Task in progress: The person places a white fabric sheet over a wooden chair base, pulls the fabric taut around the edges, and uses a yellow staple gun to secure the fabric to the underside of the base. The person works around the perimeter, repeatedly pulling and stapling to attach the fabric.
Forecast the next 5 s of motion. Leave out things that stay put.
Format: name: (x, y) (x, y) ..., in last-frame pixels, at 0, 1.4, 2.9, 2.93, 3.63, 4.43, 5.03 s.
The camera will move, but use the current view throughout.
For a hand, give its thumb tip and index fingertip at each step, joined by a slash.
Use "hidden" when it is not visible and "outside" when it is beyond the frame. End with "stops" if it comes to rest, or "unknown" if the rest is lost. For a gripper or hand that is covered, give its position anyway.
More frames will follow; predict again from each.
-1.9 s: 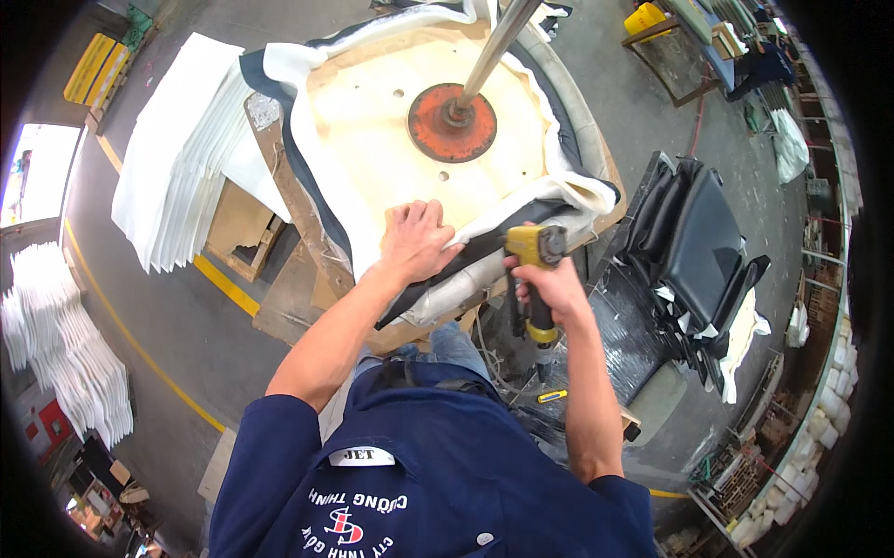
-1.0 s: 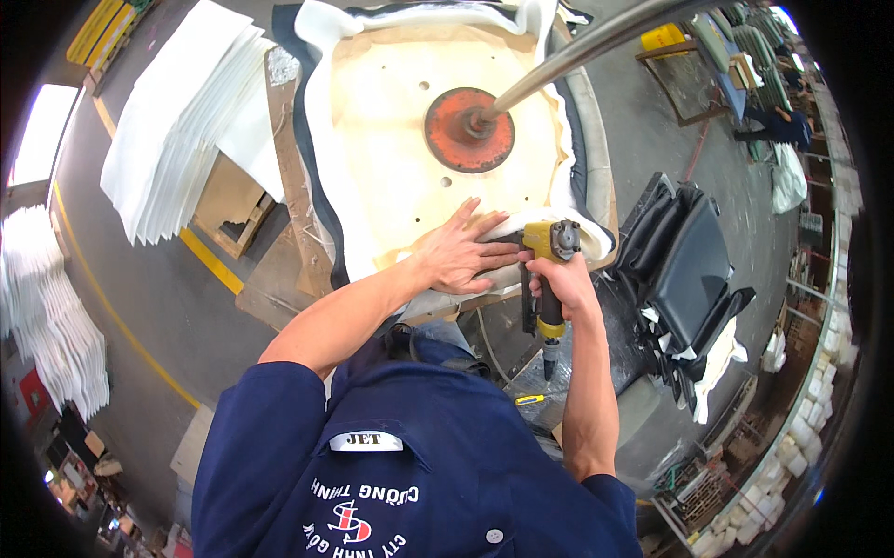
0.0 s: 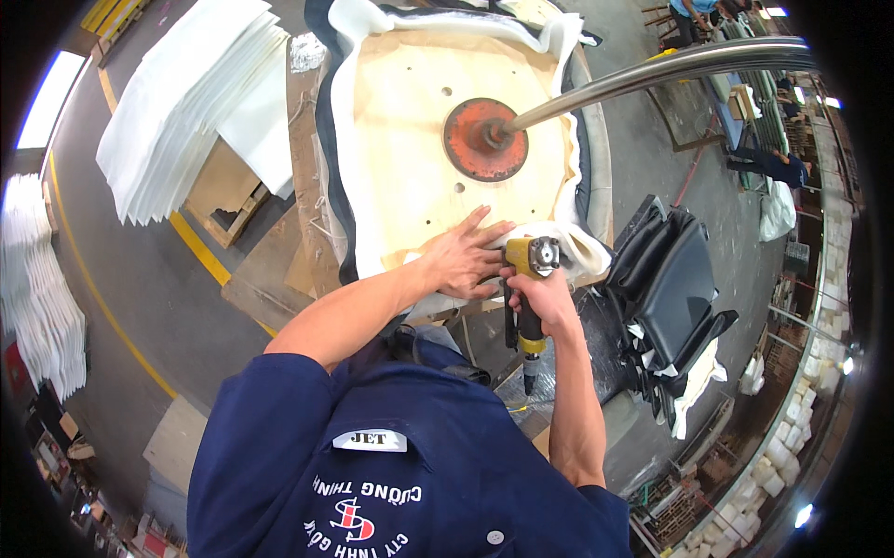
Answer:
yellow pneumatic staple gun: (529, 276) (521, 279) (521, 282) (523, 282) (525, 282) (526, 333) (507, 411)
wooden chair seat with white and black fabric: (460, 156) (460, 156) (460, 156) (460, 156) (460, 156) (463, 165) (484, 167)
left hand: (494, 288)/(506, 263) (481, 298)/(494, 267) (473, 310)/(490, 272) (472, 312)/(491, 274) (472, 313)/(486, 274) (460, 316)/(483, 284) (464, 305)/(489, 272)
right hand: (512, 275)/(511, 268) (501, 280)/(501, 273) (503, 283)/(504, 255) (504, 284)/(506, 252) (505, 287)/(506, 251) (509, 341)/(530, 293) (494, 413)/(523, 388)

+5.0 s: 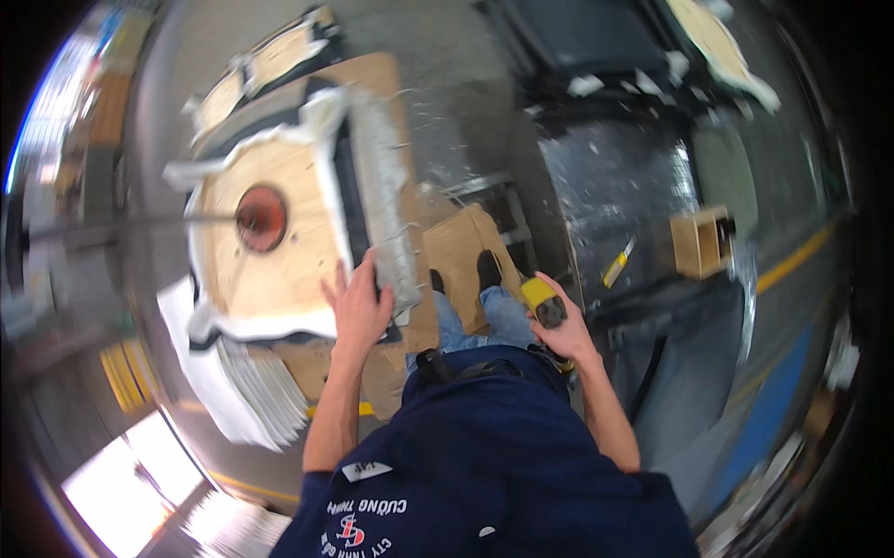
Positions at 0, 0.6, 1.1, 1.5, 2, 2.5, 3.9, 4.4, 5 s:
yellow pneumatic staple gun: (545, 310) (577, 337) (702, 375) (728, 346) (726, 326) (728, 325) (715, 321) (698, 344) (576, 290)
strip of metal staples: hidden hidden hidden (695, 237) (695, 237) hidden hidden (651, 258) (428, 301)
left hand: (385, 291)/(368, 255) (487, 264)/(503, 232) (690, 316)/(672, 355) (704, 344)/(689, 337) (694, 250)/(692, 245) (676, 241)/(679, 231) (677, 272)/(671, 271) (634, 263)/(638, 265) (416, 307)/(425, 291)
right hand: (534, 325)/(535, 275) (557, 345)/(596, 297) (709, 403)/(735, 343) (735, 367)/(750, 322) (725, 342)/(731, 308) (727, 336)/(728, 306) (724, 326)/(723, 298) (709, 353)/(721, 305) (598, 318)/(592, 203)

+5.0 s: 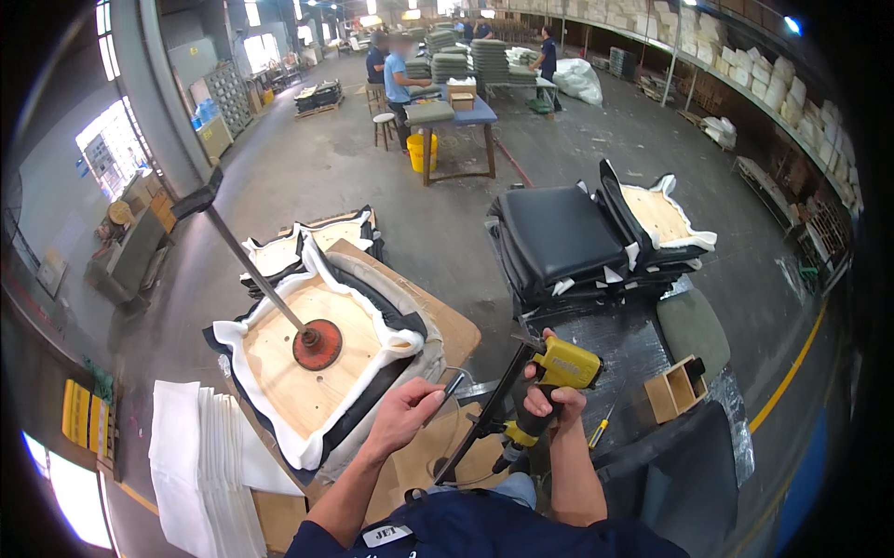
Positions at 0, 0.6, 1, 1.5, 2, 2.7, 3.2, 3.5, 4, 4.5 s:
yellow pneumatic staple gun: (545, 384) (545, 351) (538, 345) (555, 344) (527, 351) (424, 403) (405, 380) (395, 379) stops
strip of metal staples: (453, 386) (519, 345) hidden hidden hidden hidden hidden hidden hidden hidden
left hand: (442, 397)/(448, 393) (508, 361)/(504, 359) (504, 344)/(498, 328) (399, 392)/(439, 363) (453, 385)/(453, 348) (383, 445)/(367, 418) (402, 428)/(387, 398) (405, 426)/(387, 397) (407, 423)/(388, 395) (413, 418)/(394, 393)
right hand: (560, 396)/(550, 333) (573, 364)/(544, 288) (571, 357)/(542, 283) (581, 340)/(567, 307) (532, 364)/(521, 299) (418, 423)/(404, 376) (402, 395)/(384, 370) (392, 393)/(385, 387) stops

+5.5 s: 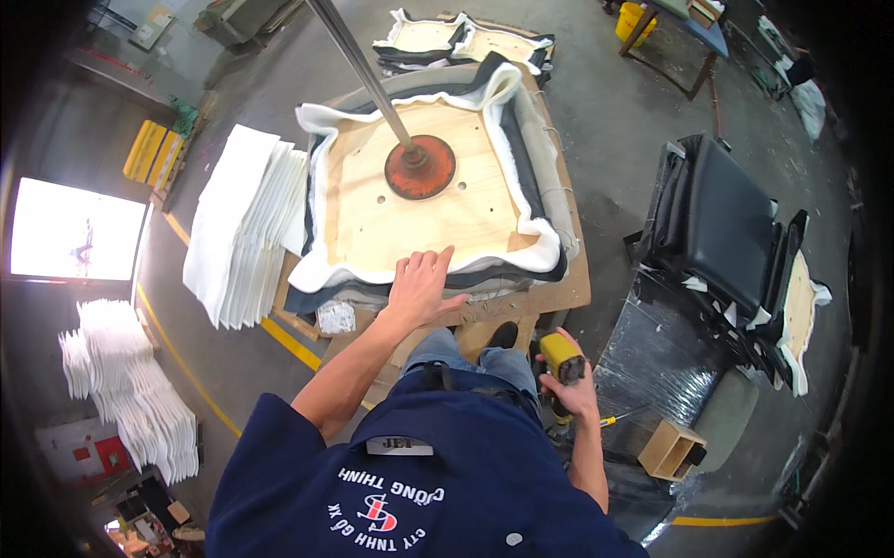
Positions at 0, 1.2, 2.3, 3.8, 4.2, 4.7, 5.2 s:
yellow pneumatic staple gun: (562, 363) (527, 300) (508, 260) (507, 293) (474, 330) (466, 329) (436, 293)
wooden chair seat with white and black fabric: (416, 188) (414, 188) (401, 197) (418, 185) (409, 192) (402, 192) (408, 190)
left hand: (460, 286)/(452, 252) (480, 265)/(460, 253) (479, 246)/(464, 234) (408, 296)/(395, 280) (417, 295)/(405, 286) (419, 289)/(402, 281) (423, 275)/(410, 265)
right hand: (541, 379)/(556, 329) (509, 318)/(516, 264) (490, 278)/(499, 236) (487, 306)/(511, 261) (454, 340)/(481, 293) (443, 339)/(469, 292) (418, 305)/(440, 262)

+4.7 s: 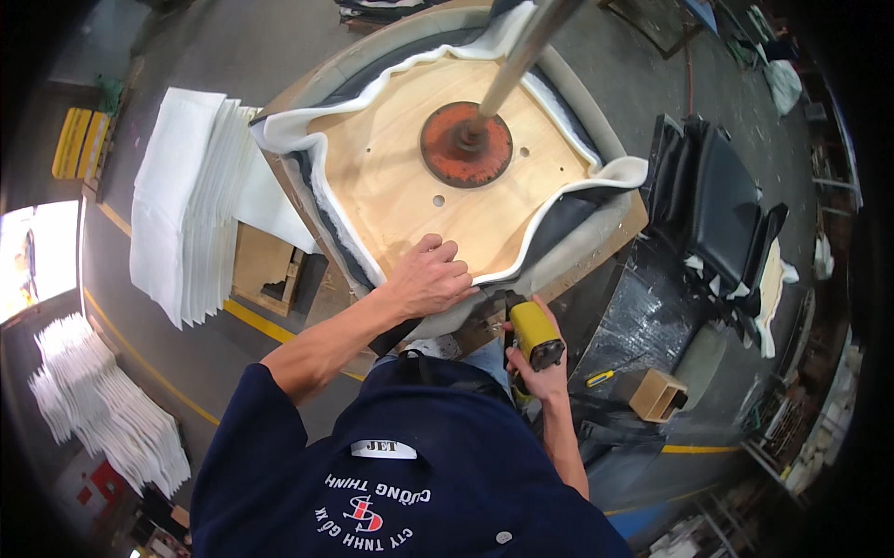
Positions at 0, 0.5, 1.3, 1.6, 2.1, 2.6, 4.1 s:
yellow pneumatic staple gun: (534, 339) (501, 304) (497, 297) (498, 296) (534, 307) (582, 295) (570, 267)
wooden chair seat with white and black fabric: (440, 174) (443, 169) (439, 173) (439, 173) (451, 160) (456, 161) (450, 167)
left hand: (470, 295)/(450, 287) (468, 274)/(450, 262) (469, 270)/(452, 258) (469, 268)/(453, 256) (455, 260)/(435, 247) (467, 262)/(456, 217) (530, 240)/(516, 243)
right hand: (510, 352)/(531, 297) (483, 320)/(497, 264) (477, 314)/(491, 259) (476, 314)/(490, 258) (512, 321)/(532, 262) (565, 299)/(583, 256) (551, 282)/(559, 231)

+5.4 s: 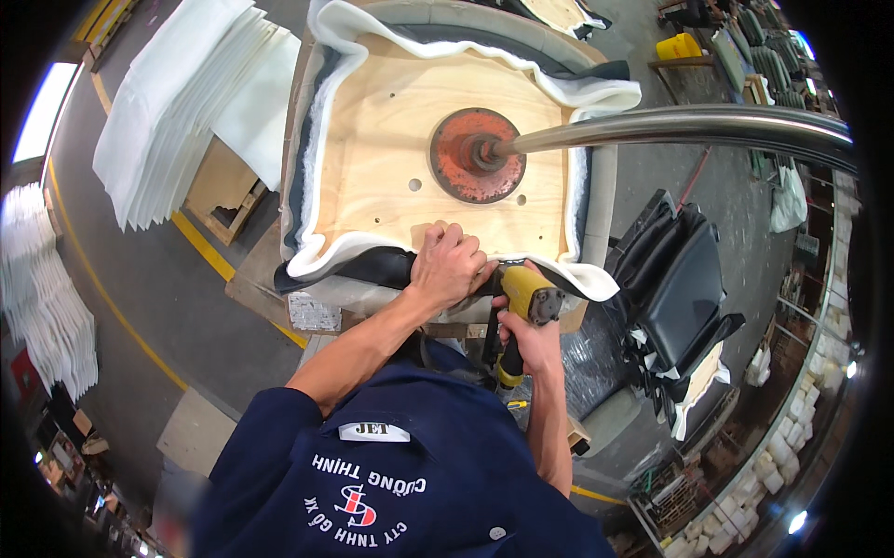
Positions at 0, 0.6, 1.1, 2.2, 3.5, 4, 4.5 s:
left hand: (491, 264)/(473, 262) (493, 274)/(480, 262) (484, 282)/(462, 262) (484, 262)/(466, 265) (484, 260)/(465, 258) (488, 273)/(464, 258) (484, 259)/(466, 259)
right hand: (500, 315)/(523, 266) (500, 322)/(521, 287) (504, 323)/(509, 306) (492, 313)/(494, 289) (496, 310)/(498, 297) (504, 322)/(507, 299) (491, 308)/(493, 294)

